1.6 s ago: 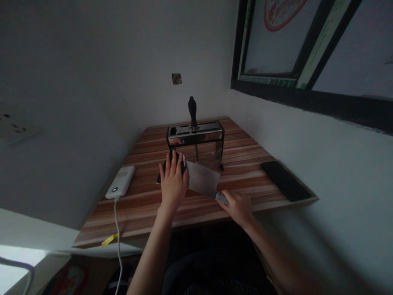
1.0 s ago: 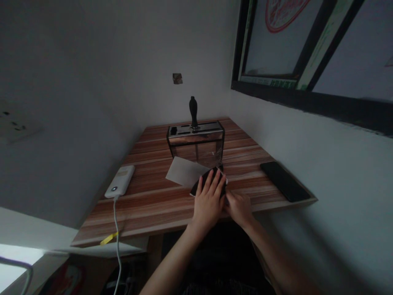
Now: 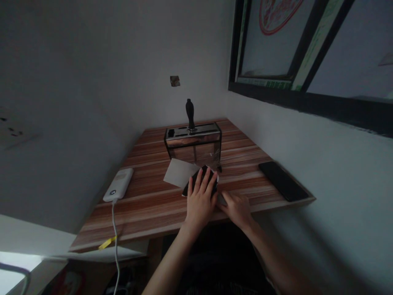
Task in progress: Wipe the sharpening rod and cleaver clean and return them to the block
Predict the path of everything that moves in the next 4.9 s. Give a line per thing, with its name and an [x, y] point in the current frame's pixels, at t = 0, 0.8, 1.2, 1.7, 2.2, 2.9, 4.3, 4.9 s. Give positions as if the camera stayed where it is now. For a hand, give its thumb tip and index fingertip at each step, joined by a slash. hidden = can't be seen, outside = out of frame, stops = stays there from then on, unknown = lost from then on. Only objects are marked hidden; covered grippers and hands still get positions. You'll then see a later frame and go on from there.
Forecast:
steel cleaver: [189, 174] [198, 181] [203, 183] [194, 179] [193, 178] [198, 180] [194, 179] [208, 183]
black and white cloth: [200, 182] [171, 172] [184, 176] [211, 188] [209, 185] [171, 171] [210, 186] [190, 178]
left hand: [215, 191]/[217, 174] [185, 174]/[181, 159] [198, 181]/[198, 166] [226, 199]/[227, 182] [225, 196]/[226, 178] [184, 172]/[181, 158] [226, 196]/[226, 179] [204, 182]/[203, 166]

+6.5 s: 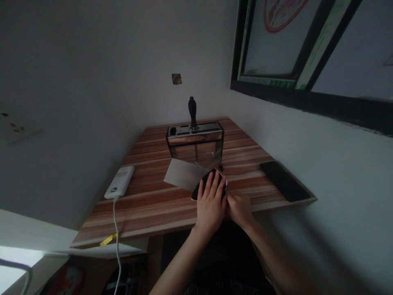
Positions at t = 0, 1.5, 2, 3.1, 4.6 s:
black and white cloth: [209, 184] [172, 170] [175, 173] [209, 184] hidden
left hand: [224, 193]/[225, 177] [186, 172]/[183, 157] [189, 175]/[185, 160] [226, 195]/[227, 178] unknown

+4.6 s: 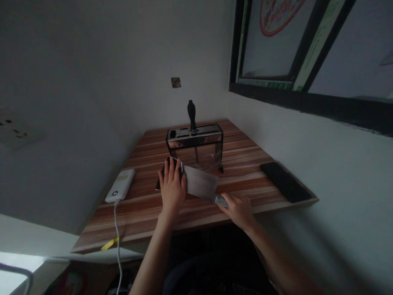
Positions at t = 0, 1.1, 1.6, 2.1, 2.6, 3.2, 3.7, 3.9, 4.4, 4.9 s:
steel cleaver: [198, 183] [196, 180] [193, 179] [200, 183] [199, 184] [188, 177] [194, 178] [200, 181] [206, 173] [234, 140]
black and white cloth: hidden [212, 187] [208, 186] [175, 176] [172, 176] [200, 186] [202, 192] [183, 189] [171, 188] [207, 190]
right hand: [220, 202]/[222, 200] [228, 199]/[225, 202] [224, 201]/[223, 200] [220, 202]/[221, 200] [220, 203]/[221, 200] [222, 204]/[221, 198] [220, 203]/[221, 196] [221, 202]/[221, 197] [222, 195]/[223, 194] [247, 165]/[250, 163]

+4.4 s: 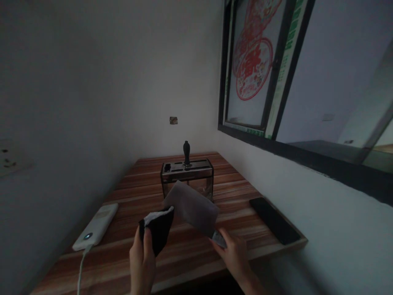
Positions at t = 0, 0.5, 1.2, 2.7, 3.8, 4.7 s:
steel cleaver: [197, 210] [223, 176] [239, 99] [204, 138] [198, 164] [197, 176]
black and white cloth: [158, 228] [197, 229] [205, 239] [202, 240] stops
left hand: [147, 229]/[149, 219] [192, 234]/[197, 225] [205, 240]/[213, 220] [168, 193]/[165, 183] stops
right hand: [213, 236]/[214, 235] [236, 202]/[238, 199] [258, 125]/[270, 121] [218, 117]/[220, 116] [202, 143]/[203, 143] [201, 155]/[202, 155]

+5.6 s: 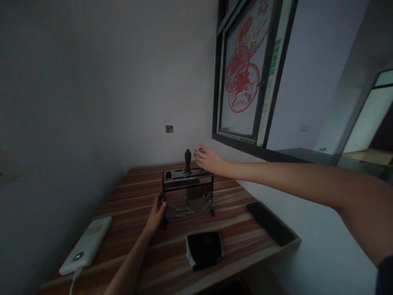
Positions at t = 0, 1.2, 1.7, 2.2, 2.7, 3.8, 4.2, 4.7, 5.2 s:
steel cleaver: [198, 184] [198, 185] [198, 185] [198, 186] [201, 184] [227, 180] stops
clear knife block with black frame: [188, 194] [188, 194] [188, 192] [188, 192] [191, 191] [220, 185] stops
left hand: [166, 200]/[163, 190] [164, 196]/[160, 184] [168, 199]/[166, 185] [168, 197]/[166, 184] [172, 195]/[170, 183] [203, 188]/[198, 176] [202, 188]/[197, 176] [201, 190]/[195, 177] [189, 225]/[190, 223]
right hand: [201, 164]/[197, 162] [217, 196]/[209, 181] [213, 193]/[203, 180] [210, 192]/[202, 179] [213, 190]/[205, 178] [241, 185]/[233, 176] [239, 185]/[231, 176] [238, 184]/[232, 176] [239, 204]/[236, 203]

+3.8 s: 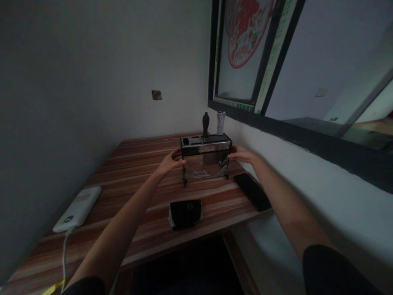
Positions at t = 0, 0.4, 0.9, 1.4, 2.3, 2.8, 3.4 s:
black and white cloth: [185, 213] [185, 213] [185, 213] [185, 213] [204, 201] [210, 197] [210, 196]
left hand: [186, 161]/[184, 149] [185, 161]/[182, 148] [184, 163]/[181, 149] [172, 195]/[173, 193] [192, 196]/[192, 190] [197, 193]/[196, 189] [194, 190]/[196, 189]
right hand: [228, 158]/[221, 149] [227, 158]/[220, 149] [226, 157]/[221, 149] [222, 177]/[220, 176] [216, 191]/[216, 190] [220, 187]/[219, 186] [222, 184]/[222, 183]

